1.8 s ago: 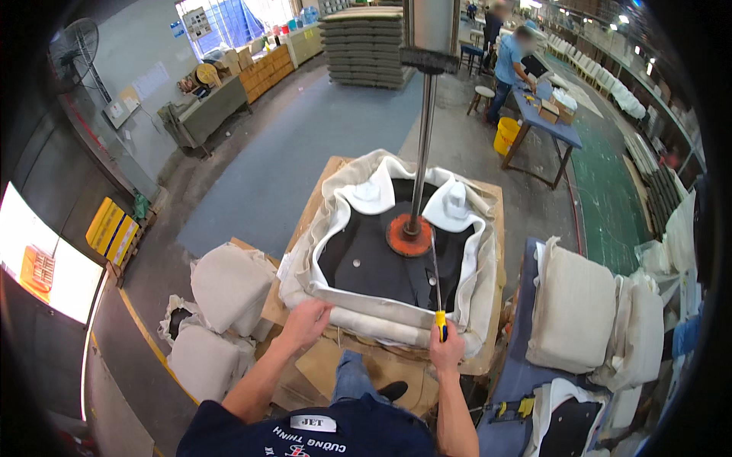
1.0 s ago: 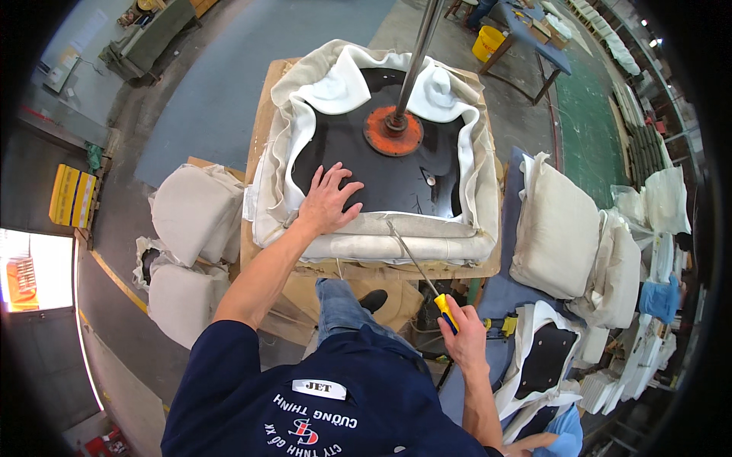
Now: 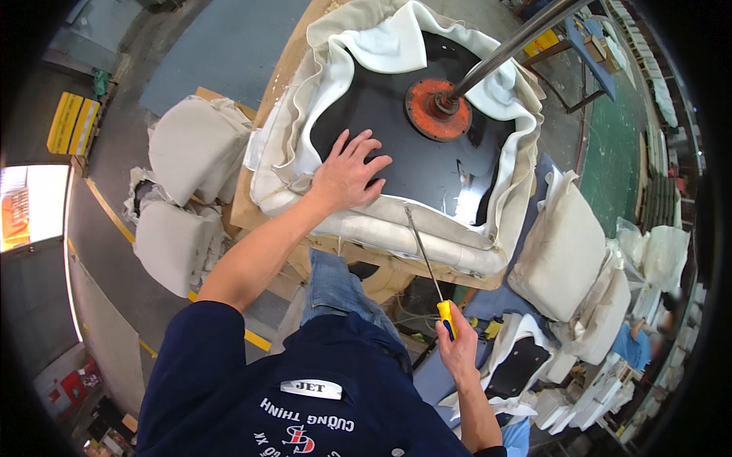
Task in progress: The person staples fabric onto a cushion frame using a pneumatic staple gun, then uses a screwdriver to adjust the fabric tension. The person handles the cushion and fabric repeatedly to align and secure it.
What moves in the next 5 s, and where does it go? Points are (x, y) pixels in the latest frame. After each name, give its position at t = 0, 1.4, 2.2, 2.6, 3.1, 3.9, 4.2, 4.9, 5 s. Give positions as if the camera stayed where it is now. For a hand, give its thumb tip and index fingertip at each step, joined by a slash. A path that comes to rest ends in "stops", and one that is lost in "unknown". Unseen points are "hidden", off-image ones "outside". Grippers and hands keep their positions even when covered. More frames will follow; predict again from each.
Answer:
yellow-handled screwdriver: (438, 290) (409, 285) (433, 308) (434, 306) (423, 286) (438, 293) (430, 290) (387, 302) (386, 305)
seat cushion with black base and beige fabric: (400, 139) (420, 142) (429, 139) (423, 139) (419, 125) (412, 132) (409, 131) (428, 132) (426, 132)
square wooden turntable board: (391, 154) (391, 154) (391, 154) (391, 154) (404, 133) (401, 142) (400, 144) (418, 151) (418, 152)
left hand: (378, 181)/(386, 160) (369, 174)/(383, 156) (410, 221)/(412, 202) (403, 204)/(395, 196) (387, 187)/(370, 188) (385, 229)/(390, 213) (358, 215)/(363, 204) (342, 241)/(346, 243) (335, 246)/(338, 248)
right hand: (440, 324)/(452, 304) (421, 309)/(402, 301) (439, 330)/(425, 319) (435, 328)/(428, 312) (425, 317)/(418, 302) (435, 320)/(432, 304) (430, 319)/(427, 303) (413, 330)/(406, 319) (412, 331)/(406, 319)

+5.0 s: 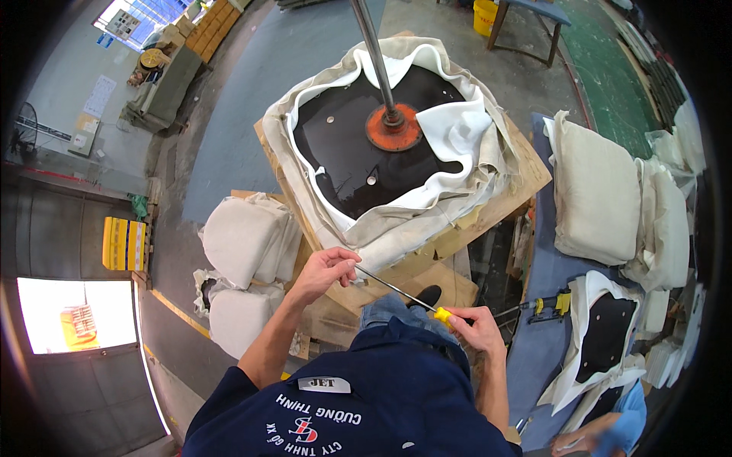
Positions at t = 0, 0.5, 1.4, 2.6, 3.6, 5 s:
yellow-handled screwdriver: (419, 302) (449, 289) (424, 250) (423, 265) (431, 273) (412, 283)
left hand: (352, 260)/(357, 262) (320, 262)/(319, 247) (344, 210)/(329, 187) (321, 202)/(309, 190) (369, 222)/(359, 196) (367, 223)/(357, 198)
right hand: (450, 318)/(444, 310) (468, 312)/(467, 299) (458, 280)/(451, 255) (443, 294)/(447, 278) (449, 302)/(452, 282) (432, 294)/(418, 301)

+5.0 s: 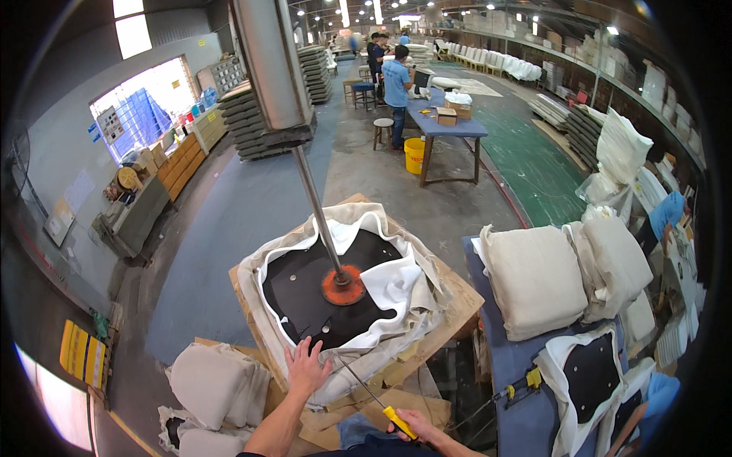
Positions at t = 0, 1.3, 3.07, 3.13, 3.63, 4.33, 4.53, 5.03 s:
yellow-handled screwdriver: (379, 403) (465, 397) (427, 346) stops
seat cushion with black base and beige fabric: (339, 295) (343, 299) (343, 299) (343, 299) (335, 300) (328, 300) (326, 301) (295, 298)
left hand: (331, 362)/(320, 343) (387, 385)/(386, 378) outside outside outside (120, 427)/(108, 415) (130, 430)/(121, 420) (157, 435)/(161, 433)
right hand: (399, 409)/(389, 418) (475, 413)/(464, 407) (372, 345)/(376, 321) (345, 354)/(343, 331) (342, 366)/(337, 350) (342, 363)/(337, 347) (340, 357)/(334, 340) (116, 392)/(111, 378)

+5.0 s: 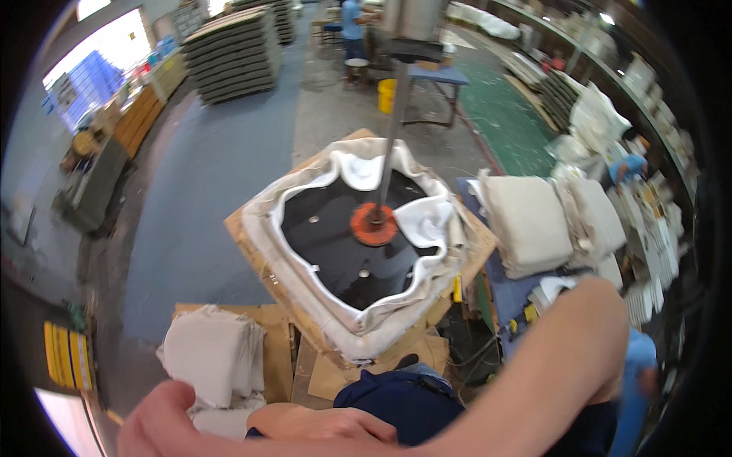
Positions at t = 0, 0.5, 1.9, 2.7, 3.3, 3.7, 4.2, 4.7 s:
yellow and black pneumatic staple gun: (523, 319) (523, 319) (523, 319) (519, 316) (503, 326) (476, 288) (465, 281) (455, 253)
seat cushion with black base and beige fabric: (359, 242) (359, 242) (359, 242) (385, 243) (399, 236) (388, 241) (378, 238) (376, 239)
square wooden turntable board: (359, 254) (359, 254) (359, 254) (379, 272) (379, 261) (374, 260) (369, 259) (365, 265)
left hand: outside outside (395, 381)/(417, 368) (374, 303)/(368, 294) (404, 296)/(393, 296) (417, 284)/(408, 280) (427, 274)/(418, 268) (427, 273)/(419, 264)
right hand: outside outside (468, 315)/(460, 313) (511, 316)/(525, 324) (493, 338)/(497, 335) (461, 307)/(465, 287) (453, 303)/(453, 286) (447, 284)/(446, 276)

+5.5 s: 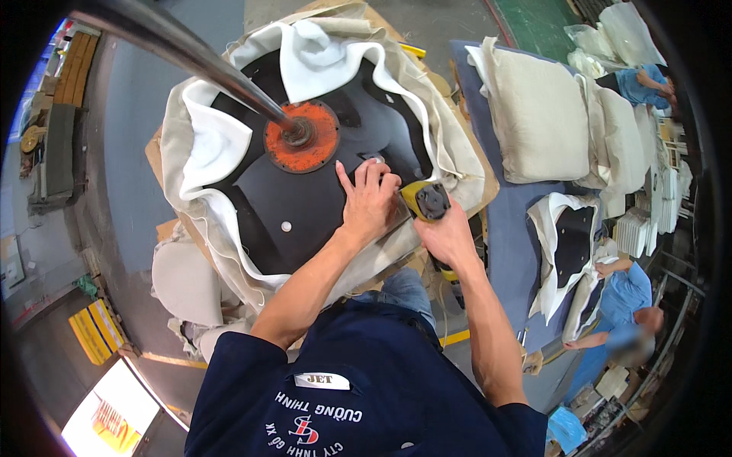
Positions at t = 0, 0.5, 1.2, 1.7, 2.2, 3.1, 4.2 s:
yellow and black pneumatic staple gun: (428, 210) (444, 165) (425, 248) (409, 248) (382, 250) (458, 208) (431, 196)
seat cushion with black base and beige fabric: (318, 166) (298, 205) (296, 183) (289, 184) (289, 179) (309, 189) (307, 175)
square wooden turntable board: (323, 177) (323, 177) (307, 182) (298, 193) (298, 193) (315, 188) (314, 185)
left hand: (390, 195)/(395, 183) (336, 265)/(321, 252) (373, 249)/(355, 246) (362, 238)/(353, 237) (355, 235)/(342, 229) (400, 252)/(416, 221) (409, 233)/(410, 200)
right hand: (420, 220)/(422, 195) (433, 169)/(438, 154) (415, 255)/(409, 240) (400, 263)/(395, 247) (380, 262)/(372, 224) (444, 210)/(448, 207) (421, 207)/(421, 204)

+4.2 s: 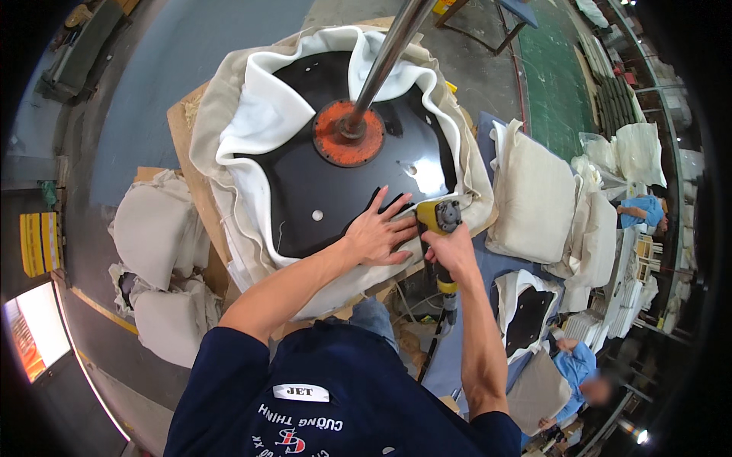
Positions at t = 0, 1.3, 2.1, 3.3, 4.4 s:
yellow and black pneumatic staple gun: (440, 226) (426, 234) (421, 233) (410, 237) (387, 238)
square wooden turntable board: (336, 183) (336, 184) (333, 188) (327, 193) (320, 200)
left hand: (407, 254)/(415, 227) (399, 260)/(405, 233) (387, 263)/(400, 235) (382, 271)/(389, 240) (361, 287)/(368, 254)
right hand: (429, 233)/(428, 232) (416, 241)/(416, 234) (408, 240)/(408, 236) (402, 248)/(400, 244) (380, 252)/(379, 244)

